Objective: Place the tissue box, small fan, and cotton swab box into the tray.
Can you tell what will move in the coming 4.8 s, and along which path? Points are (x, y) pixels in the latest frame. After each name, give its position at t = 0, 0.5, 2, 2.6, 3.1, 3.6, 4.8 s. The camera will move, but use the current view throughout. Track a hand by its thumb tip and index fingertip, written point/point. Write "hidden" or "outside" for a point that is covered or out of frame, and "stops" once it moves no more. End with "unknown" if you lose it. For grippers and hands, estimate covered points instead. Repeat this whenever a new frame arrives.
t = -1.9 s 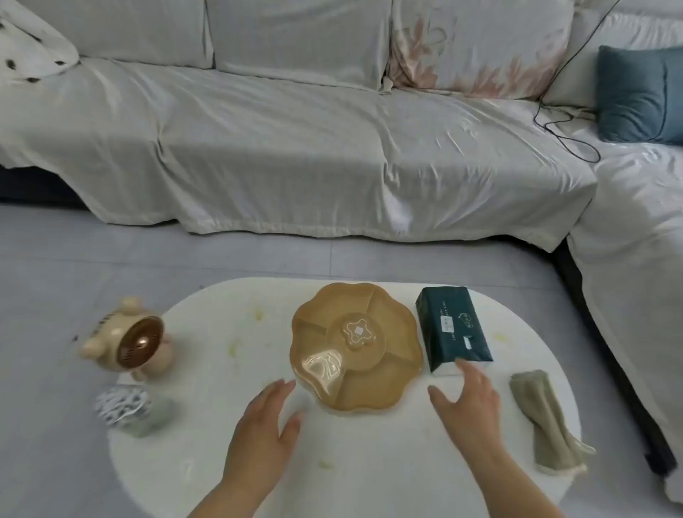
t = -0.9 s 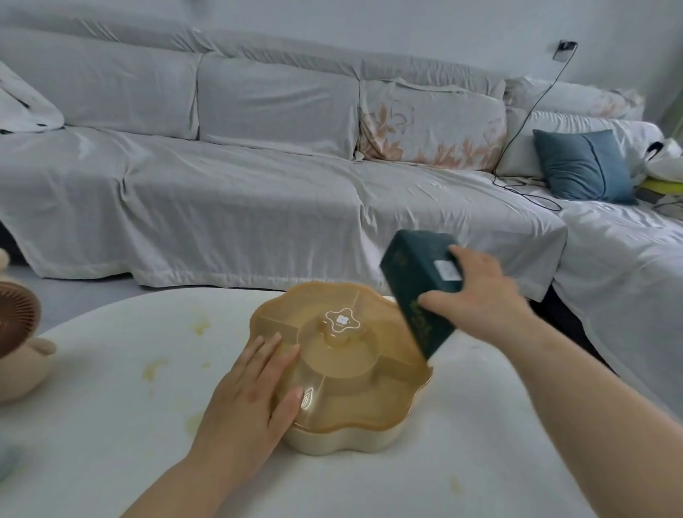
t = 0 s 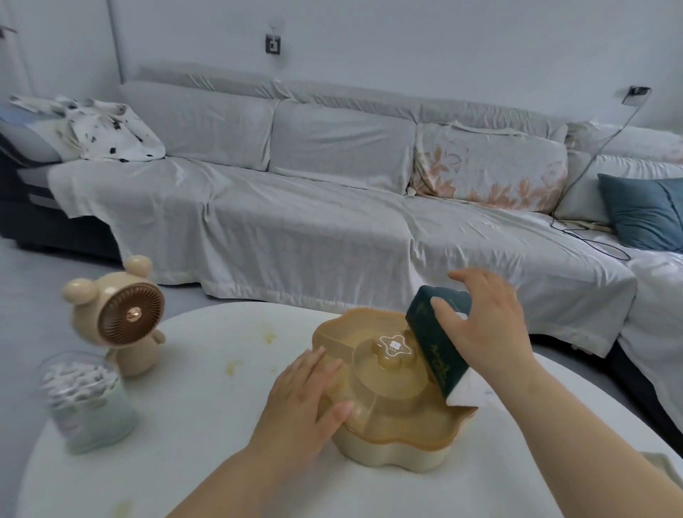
dark green tissue pack: (443, 344) (470, 342) stops
small beige bear fan: (123, 318) (123, 318) (258, 326) (347, 307) (386, 306) (383, 305) (376, 300)
pale green cotton swab box: (87, 404) (87, 404) (175, 402) (260, 345) (332, 330) (340, 351) (337, 349)
left hand: (348, 387)/(341, 342) (71, 425)/(28, 390) (191, 425)/(162, 366) (277, 373)/(259, 337) (347, 330)/(324, 316) (344, 321)/(326, 327) (339, 320)/(324, 306)
right hand: (430, 294)/(444, 266) (182, 361)/(204, 328) (252, 353)/(268, 344) (349, 331)/(358, 329) (388, 323)/(408, 328) (378, 320)/(419, 288) (350, 317)/(394, 291)

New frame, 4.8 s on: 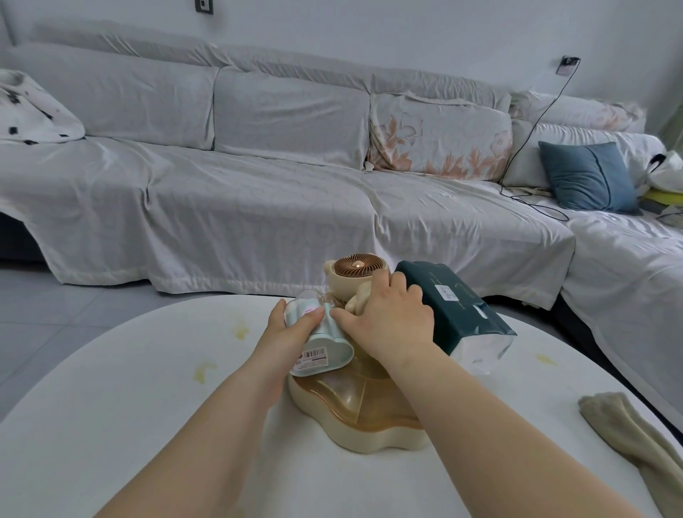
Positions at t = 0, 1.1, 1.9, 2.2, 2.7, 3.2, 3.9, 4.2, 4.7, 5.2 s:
small beige bear fan: (355, 281) (366, 288) (347, 277) (352, 280) (319, 297) (312, 300) (325, 300) (312, 302) (311, 305) (330, 281)
pale green cotton swab box: (318, 337) (315, 336) (307, 340) (287, 342) (255, 303) (272, 304) (286, 307) (269, 313) (266, 310) (284, 299)
left hand: (319, 306)/(299, 293) (321, 283)/(308, 294) (330, 323)/(283, 280) (305, 318)/(270, 287) (269, 277)/(226, 252) (285, 280)/(250, 257) (292, 285)/(279, 260) (276, 291)/(266, 272) (271, 289)/(259, 262) (264, 272)/(287, 260)
right hand: (331, 302)/(373, 270) (490, 286)/(477, 304) (345, 287)/(352, 257) (354, 311)/(355, 283) (298, 353)/(310, 314) (295, 357)/(312, 318) (303, 348)/(329, 301) (294, 356)/(317, 316) (280, 367)/(313, 303) (254, 303)/(292, 258)

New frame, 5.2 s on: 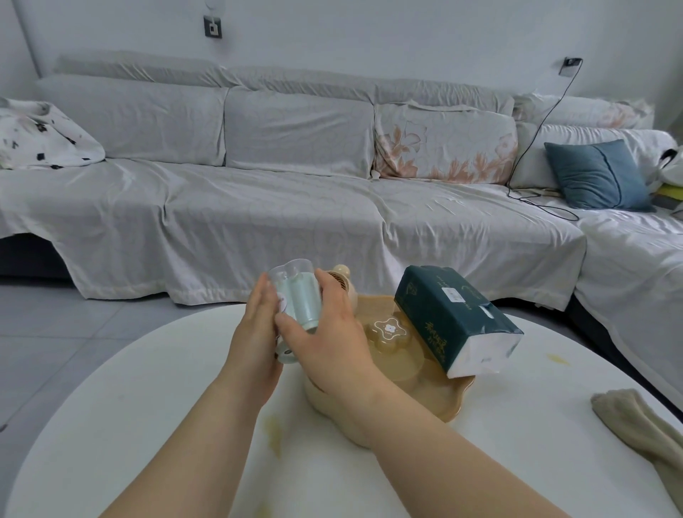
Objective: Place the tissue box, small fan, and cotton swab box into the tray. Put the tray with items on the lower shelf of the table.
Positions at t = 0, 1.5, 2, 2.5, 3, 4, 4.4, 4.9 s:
dark green tissue pack: (458, 318) (458, 318) (458, 318) (456, 321) (463, 327) (463, 323) (459, 459) hidden
amber flower-shaped tray: (390, 361) (390, 361) (390, 361) (390, 361) (400, 383) (397, 386) outside hidden
small beige bear fan: (340, 286) (321, 318) (325, 319) (327, 316) (334, 317) (311, 320) (227, 421) outside
pale green cotton swab box: (298, 304) (374, 317) (385, 320) (385, 320) (390, 325) (384, 330) (338, 428) outside
left hand: (279, 280)/(300, 268) (317, 326)/(321, 311) (318, 322)/(308, 299) (321, 315)/(311, 297) (326, 314)/(321, 302) (300, 323)/(308, 333) (216, 410)/(225, 437) outside
right hand: (272, 308)/(305, 266) (383, 295)/(397, 272) (493, 252)/(504, 225) (475, 311)/(466, 322) (496, 320)/(470, 338) (483, 319)/(456, 328) (507, 449)/(443, 432) unknown

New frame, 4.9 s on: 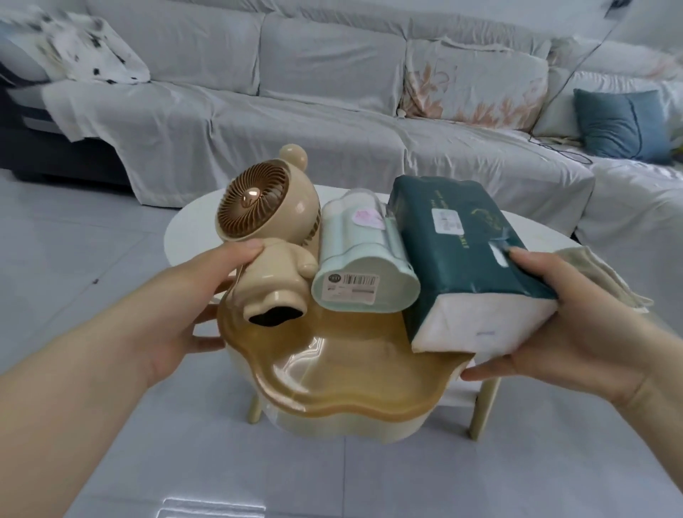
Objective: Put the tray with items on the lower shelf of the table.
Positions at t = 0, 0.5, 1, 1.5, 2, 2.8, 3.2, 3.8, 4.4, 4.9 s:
dark green tissue pack: (467, 263) (423, 389) (358, 459) (415, 418) (432, 358) (425, 325) (429, 326) (426, 330) (441, 342) hidden
amber flower-shaped tray: (350, 331) (296, 507) outside (343, 471) (380, 399) (381, 359) (392, 364) stops
small beige bear fan: (270, 235) (169, 378) (187, 486) (296, 411) (339, 348) (346, 319) (343, 321) (343, 321) (365, 339) hidden
pale green cotton swab box: (363, 254) (311, 434) (270, 513) (345, 424) (386, 370) (386, 333) (390, 337) (390, 337) (390, 337) hidden
olive cloth: (603, 276) (603, 276) (603, 276) (603, 276) (603, 276) (603, 276) (603, 276) (603, 276) (603, 276) (579, 270)
left hand: (269, 253)/(282, 251) (144, 405)/(172, 410) (169, 506)/(191, 496) (292, 420)/(296, 409) (336, 355)/(337, 357) (343, 320)/(343, 322) (339, 319)/(336, 320) (341, 328)/(318, 318) (405, 374)/(407, 377) (459, 263)/(452, 247)
right hand: (542, 272)/(457, 258) (465, 409)/(409, 415) (387, 491)/(349, 493) (430, 437)/(408, 433) (450, 369)/(430, 365) (434, 326)/(430, 330) (443, 324)/(441, 331) (446, 324)/(447, 333) (436, 355)/(435, 358) (575, 268)/(587, 246)

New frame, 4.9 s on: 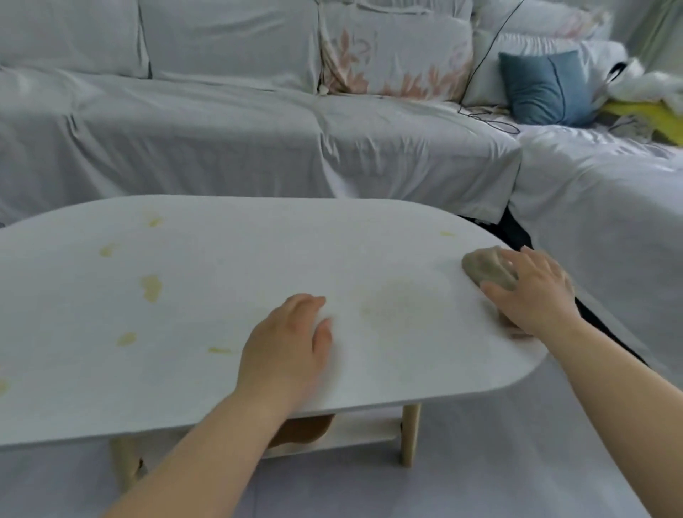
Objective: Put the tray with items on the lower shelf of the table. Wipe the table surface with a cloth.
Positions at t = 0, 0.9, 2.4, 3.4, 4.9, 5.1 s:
olive cloth: (493, 276) (429, 228) (468, 233) (493, 281) (385, 226) (317, 206)
left hand: (325, 305)/(323, 277) (316, 273)/(306, 249) (318, 277)/(307, 251) (317, 280)/(306, 255) (229, 263)/(230, 242) (223, 261)/(232, 241)
right hand: (483, 280)/(497, 248) (429, 228)/(418, 214) (468, 235)/(460, 213) (498, 284)/(479, 259) (386, 230)/(382, 209) (316, 214)/(309, 193)

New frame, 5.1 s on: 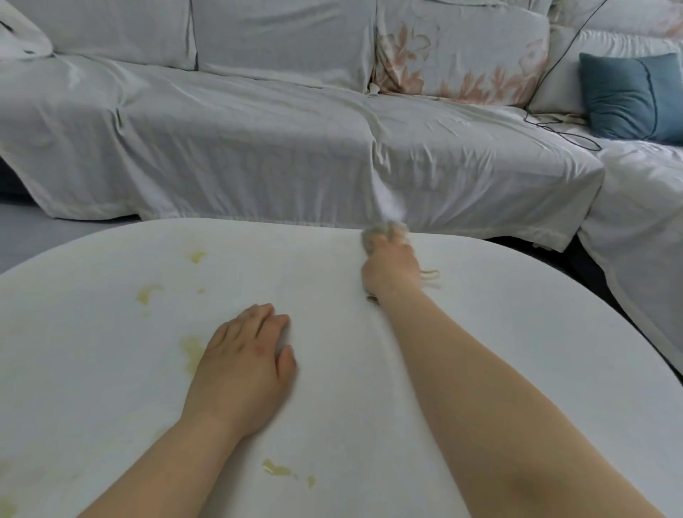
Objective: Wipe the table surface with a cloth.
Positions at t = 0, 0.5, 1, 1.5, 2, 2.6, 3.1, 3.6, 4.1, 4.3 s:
olive cloth: (382, 248) (381, 246) (456, 322) (462, 368) (473, 384) (380, 375) (315, 332) (268, 234) (254, 237) (214, 269)
left hand: (282, 345)/(287, 298) (283, 355)/(281, 350) (280, 358)/(273, 355) (280, 348)/(281, 334) (273, 340)/(281, 333) (197, 332)/(224, 309) (75, 330)/(96, 300) (77, 329)/(89, 295) (77, 328)/(91, 293) (83, 320)/(93, 296)
right hand: (382, 259)/(373, 230) (388, 259)/(368, 231) (466, 344)/(439, 306) (475, 393)/(442, 346) (488, 415)/(455, 359) (395, 412)/(363, 362) (334, 354)/(302, 326) (272, 250)/(257, 224) (261, 254)/(242, 227) (234, 283)/(205, 262)

